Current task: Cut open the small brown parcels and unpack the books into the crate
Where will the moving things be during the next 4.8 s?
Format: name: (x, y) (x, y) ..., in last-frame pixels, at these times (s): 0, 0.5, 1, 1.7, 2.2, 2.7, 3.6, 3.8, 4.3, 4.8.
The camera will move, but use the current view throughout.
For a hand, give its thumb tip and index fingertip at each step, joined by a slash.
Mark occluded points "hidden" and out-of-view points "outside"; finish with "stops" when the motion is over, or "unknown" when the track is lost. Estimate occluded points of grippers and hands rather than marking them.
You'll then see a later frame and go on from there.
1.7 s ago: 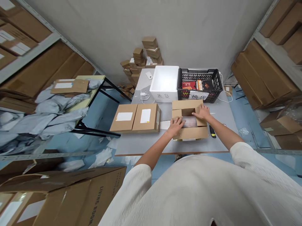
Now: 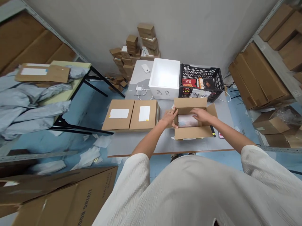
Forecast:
small brown cardboard box: (191, 121) (191, 121) (191, 121) (190, 121) (187, 120) (186, 120) (190, 120) (189, 120) (181, 107) (179, 112)
pink book: (187, 121) (188, 121) (188, 121) (196, 113) (239, 105) (217, 127) (214, 134) stops
white translucent wrapping sheet: (187, 121) (189, 120) (188, 121) (196, 113) (239, 105) (217, 127) (214, 134) stops
right hand: (194, 116)/(190, 112) (182, 123)/(178, 123) (181, 122)/(180, 123) (203, 109)/(201, 108) (240, 110)/(241, 110) (215, 129)/(216, 130) (207, 119)/(206, 117) (208, 118)/(206, 117) (202, 107)/(201, 107) (197, 111)/(196, 112)

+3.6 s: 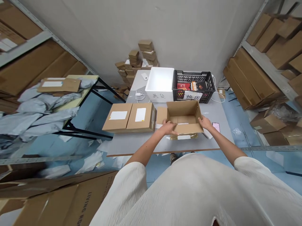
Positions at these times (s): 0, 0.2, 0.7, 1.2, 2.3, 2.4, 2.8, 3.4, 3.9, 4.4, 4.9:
small brown cardboard box: (184, 121) (182, 120) (172, 108) (171, 113) (171, 109) stops
pink book: (208, 133) (208, 133) (208, 133) (208, 133) (208, 133) (208, 133) (208, 133) (206, 127) (205, 127) (204, 128) (197, 131)
white translucent wrapping sheet: (208, 133) (208, 133) (208, 133) (208, 133) (208, 133) (208, 133) (208, 133) (206, 127) (205, 127) (204, 128) (197, 131)
right hand: (198, 118)/(199, 117) (199, 118)/(199, 117) (192, 107)/(192, 107) (189, 111)/(188, 112) (189, 107)/(189, 108) (186, 109)/(187, 108) (184, 111)/(187, 103) (203, 122)/(202, 118) (205, 131)/(205, 126) (205, 129)/(204, 126) (195, 132)/(196, 131)

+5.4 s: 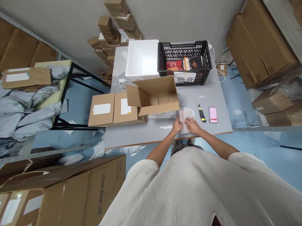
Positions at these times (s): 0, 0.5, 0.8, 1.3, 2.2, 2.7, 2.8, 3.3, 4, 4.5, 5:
pink book: (186, 120) (184, 122) (184, 122) (184, 122) (169, 123) (169, 123) (170, 123) (180, 119) (188, 116) (190, 119) (190, 119)
white translucent wrapping sheet: (186, 119) (192, 118) (193, 119) (193, 121) (183, 122) (183, 122) (183, 120) (189, 119) (205, 108) (198, 93) (164, 90)
left hand: (180, 123)/(179, 116) (181, 125)/(181, 120) (183, 127)/(184, 123) (184, 131)/(185, 126) (171, 133)/(172, 129) (176, 134)/(177, 127) (177, 134)/(178, 126) (188, 130)/(189, 123) (196, 124)/(196, 119) (198, 104)/(196, 93) (165, 104)/(161, 104)
right hand: (188, 126)/(184, 124) (194, 125)/(193, 123) (192, 125)/(191, 122) (190, 124)/(190, 124) (186, 128)/(186, 125) (185, 128)/(185, 126) (185, 127)/(185, 127) (194, 120)/(194, 120) (211, 103)/(213, 104) (199, 100)/(200, 101) (169, 105)/(164, 96)

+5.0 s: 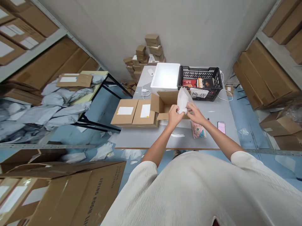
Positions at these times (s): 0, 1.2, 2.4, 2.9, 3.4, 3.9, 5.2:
pink book: (199, 129) (199, 129) (198, 128) (198, 130) (205, 132) (205, 127) (207, 123)
white translucent wrapping sheet: (184, 100) (170, 109) (174, 106) stops
left hand: (182, 112)/(179, 112) (176, 114)/(180, 111) (197, 141)/(197, 136) (197, 139)/(198, 135) (202, 128)/(204, 129) (200, 124)/(200, 125) (201, 124)/(200, 124)
right hand: (186, 113)/(183, 105) (186, 111)/(184, 110) (203, 135)/(202, 132) (205, 132)/(203, 130) (209, 124)/(206, 120) (210, 126)/(211, 128) (214, 124)/(214, 123)

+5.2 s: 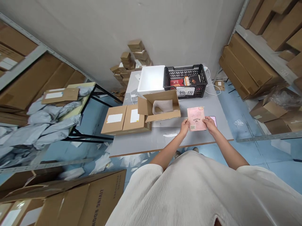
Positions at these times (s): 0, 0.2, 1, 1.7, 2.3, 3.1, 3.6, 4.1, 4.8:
pink book: (196, 119) (197, 118) (193, 113) (192, 99) (177, 81) stops
left hand: (191, 120)/(190, 120) (195, 120)/(194, 118) (189, 111)/(190, 114) (186, 107)/(184, 102) (168, 88)/(169, 84) (153, 105)/(150, 98) (151, 115)/(144, 108) (158, 123)/(150, 109) (155, 117)/(154, 111)
right hand: (202, 119)/(203, 118) (200, 119)/(202, 117) (201, 118)/(201, 119) (197, 106)/(197, 104) (181, 91)/(183, 88) (178, 99)/(180, 99) (176, 103)/(177, 99) (174, 95)/(176, 91) unknown

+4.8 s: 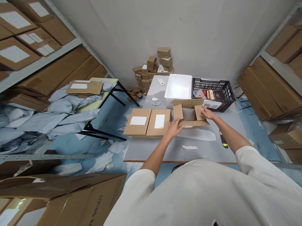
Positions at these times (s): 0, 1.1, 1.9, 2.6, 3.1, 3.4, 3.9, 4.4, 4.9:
small brown cardboard box: (190, 114) (194, 114) (244, 129) (253, 146) (253, 146) (253, 146) hidden hidden hidden

